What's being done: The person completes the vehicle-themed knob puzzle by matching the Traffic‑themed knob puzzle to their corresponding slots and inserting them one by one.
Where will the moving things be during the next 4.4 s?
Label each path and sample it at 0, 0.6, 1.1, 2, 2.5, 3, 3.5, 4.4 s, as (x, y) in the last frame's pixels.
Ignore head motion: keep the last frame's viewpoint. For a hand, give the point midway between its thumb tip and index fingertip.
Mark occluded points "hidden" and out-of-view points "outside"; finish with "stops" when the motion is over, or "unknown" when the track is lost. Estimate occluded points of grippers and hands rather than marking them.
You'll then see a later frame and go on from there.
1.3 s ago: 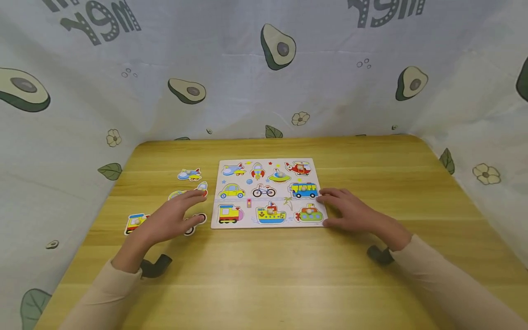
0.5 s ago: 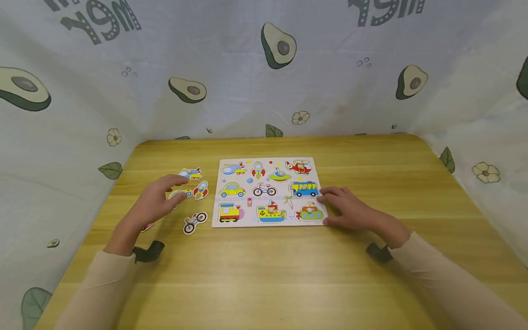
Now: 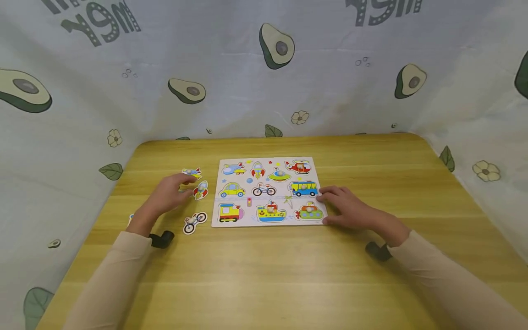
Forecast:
rocket puzzle piece: (200, 191) (202, 192) (202, 188) (254, 172) (257, 175) (257, 174) (258, 174) (258, 170)
left hand: (203, 187) (211, 191) (211, 186) (261, 167) (269, 170) (269, 169) (269, 169) (209, 161)

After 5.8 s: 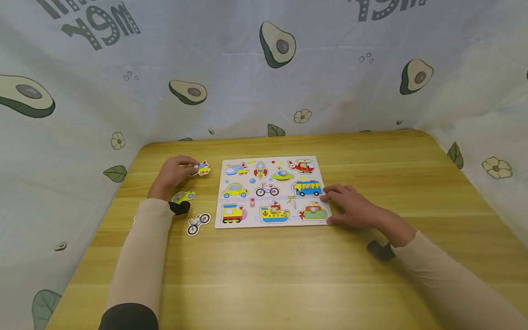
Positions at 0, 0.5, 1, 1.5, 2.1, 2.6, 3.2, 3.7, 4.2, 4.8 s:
airplane puzzle piece: (199, 169) (236, 168) stops
bicycle puzzle piece: (198, 225) (198, 225) (198, 225) (198, 225) (198, 225) (198, 225) (198, 225) (200, 223) (197, 223) (206, 205)
left hand: (206, 167) (238, 166) (243, 168) (245, 168) (246, 167) (233, 165) (211, 210) (206, 227) (202, 226) (213, 207)

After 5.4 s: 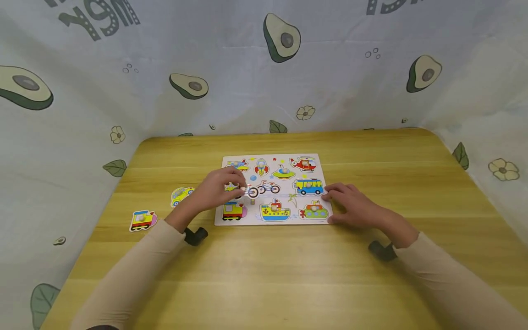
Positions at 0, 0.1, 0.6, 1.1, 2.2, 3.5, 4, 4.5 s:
bicycle puzzle piece: (247, 192) (254, 189) (268, 189) stops
yellow car puzzle piece: (182, 196) (182, 196) (182, 196) (182, 196) (182, 196) (183, 195) (186, 196) (209, 186)
left hand: (254, 192) (260, 189) (276, 188) (278, 187) (276, 187) (187, 195) (190, 196) (215, 186)

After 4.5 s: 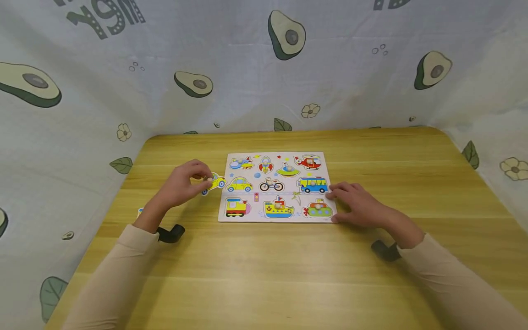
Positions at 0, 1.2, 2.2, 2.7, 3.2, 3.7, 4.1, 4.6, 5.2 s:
yellow car puzzle piece: (213, 183) (240, 186) stops
train puzzle piece: (149, 217) (149, 217) (149, 217) (149, 217) (149, 217) (149, 216) (148, 216) (154, 204) (190, 194)
left hand: (219, 184) (250, 184) (249, 184) (200, 179) (161, 209) (157, 215) (156, 216) (163, 203) (201, 193)

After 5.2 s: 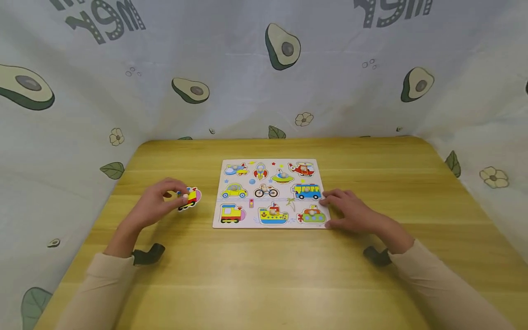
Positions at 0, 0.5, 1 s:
train puzzle piece: (188, 198) (221, 199) (233, 209)
left hand: (197, 198) (229, 199) (243, 208)

